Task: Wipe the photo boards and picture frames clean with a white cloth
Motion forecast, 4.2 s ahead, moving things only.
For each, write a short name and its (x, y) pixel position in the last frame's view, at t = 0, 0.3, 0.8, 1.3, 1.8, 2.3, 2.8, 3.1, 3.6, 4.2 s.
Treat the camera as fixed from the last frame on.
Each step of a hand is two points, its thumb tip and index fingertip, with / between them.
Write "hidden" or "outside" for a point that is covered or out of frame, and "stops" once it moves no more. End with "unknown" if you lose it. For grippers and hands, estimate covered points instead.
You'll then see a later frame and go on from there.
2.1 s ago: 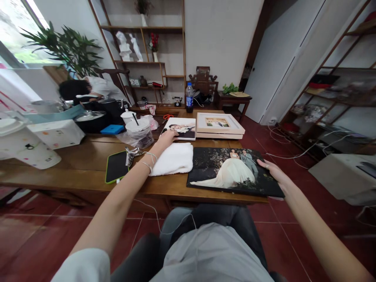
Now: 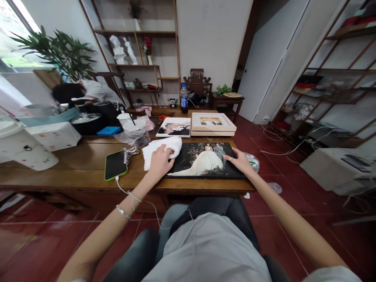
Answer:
white cloth: (162, 153) (161, 153) (170, 149) (169, 153) (170, 133) (173, 145) (174, 146) (176, 165) (176, 150) (181, 165)
left hand: (172, 157)/(171, 154) (171, 158)/(174, 156) (173, 153)/(180, 148) (172, 161)/(183, 156) (171, 146)/(179, 144) (183, 150)/(184, 151) (180, 154)/(186, 153) (180, 177)/(188, 179) (187, 159)/(188, 159) (192, 178)/(196, 178)
right hand: (223, 155)/(225, 147) (223, 157)/(224, 146) (222, 159)/(221, 150) (222, 157)/(222, 149) (219, 159)/(218, 150) stops

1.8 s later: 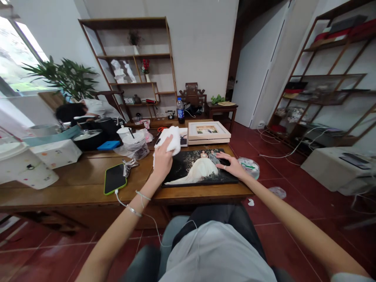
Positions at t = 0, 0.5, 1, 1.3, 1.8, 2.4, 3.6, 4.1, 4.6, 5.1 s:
white cloth: (167, 143) (172, 154) (173, 155) (176, 171) (175, 158) (181, 171) (185, 178) (180, 154) (192, 171) (192, 160)
left hand: (169, 155)/(177, 153) (182, 158)/(182, 160) (179, 163)/(184, 161) (179, 185)/(187, 187) (185, 167)/(187, 167) (191, 185)/(195, 185) (191, 197)/(195, 198) (193, 159)/(191, 162) (203, 185)/(206, 184) (202, 169)/(204, 169)
right hand: (216, 165)/(215, 156) (216, 165)/(215, 155) (216, 163)/(216, 154) (216, 163)/(215, 156) (215, 164)/(213, 156) (221, 159)/(216, 155) (216, 160)/(213, 154) stops

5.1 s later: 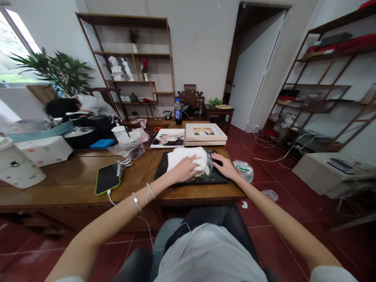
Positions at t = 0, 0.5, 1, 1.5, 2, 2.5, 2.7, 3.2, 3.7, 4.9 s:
white cloth: (188, 161) (192, 156) (196, 168) (201, 151) (203, 179) (166, 157) (164, 154) (160, 178) (164, 155) (167, 154)
left hand: (198, 170)/(200, 171) (204, 167)/(205, 165) (209, 179)/(208, 178) (216, 155)/(214, 158) (216, 197)/(216, 197) (178, 164)/(179, 165) (176, 160)/(175, 161) (168, 194)/(168, 200) (178, 160)/(177, 161) (182, 160)/(180, 160)

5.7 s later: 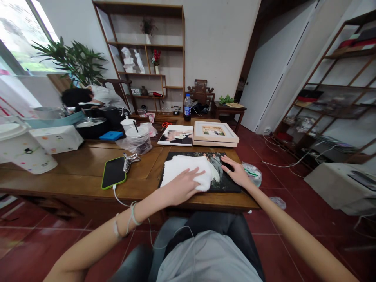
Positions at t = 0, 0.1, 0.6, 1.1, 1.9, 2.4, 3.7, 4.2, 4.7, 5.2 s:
white cloth: (187, 173) (187, 165) (190, 163) (194, 173) (202, 183) (199, 156) (175, 155) (173, 179) (174, 161) (174, 158)
left hand: (200, 189)/(200, 191) (202, 178)/(201, 179) (202, 174)/(204, 174) (206, 190)/(207, 188) (216, 205)/(214, 202) (215, 168)/(213, 167) (191, 164)/(188, 163) (179, 195)/(181, 201) (183, 174)/(183, 176) (180, 168)/(182, 170)

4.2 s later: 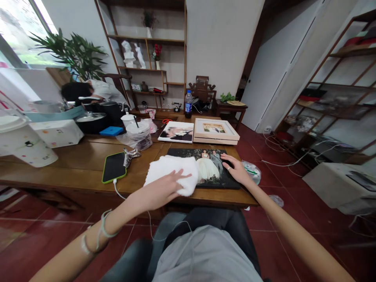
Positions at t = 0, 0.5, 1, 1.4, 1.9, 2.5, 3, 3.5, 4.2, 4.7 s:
white cloth: (173, 175) (174, 158) (174, 154) (173, 181) (178, 151) (193, 180) (189, 149) (196, 167) (195, 152) (210, 177)
left hand: (179, 191)/(181, 196) (183, 170)/(183, 172) (180, 165)/(182, 166) (176, 203)/(178, 205) (188, 158)/(190, 158) (198, 201)/(201, 200) (200, 157)/(203, 156) (203, 182)/(208, 181) (206, 161)/(208, 159) (222, 195)/(224, 194)

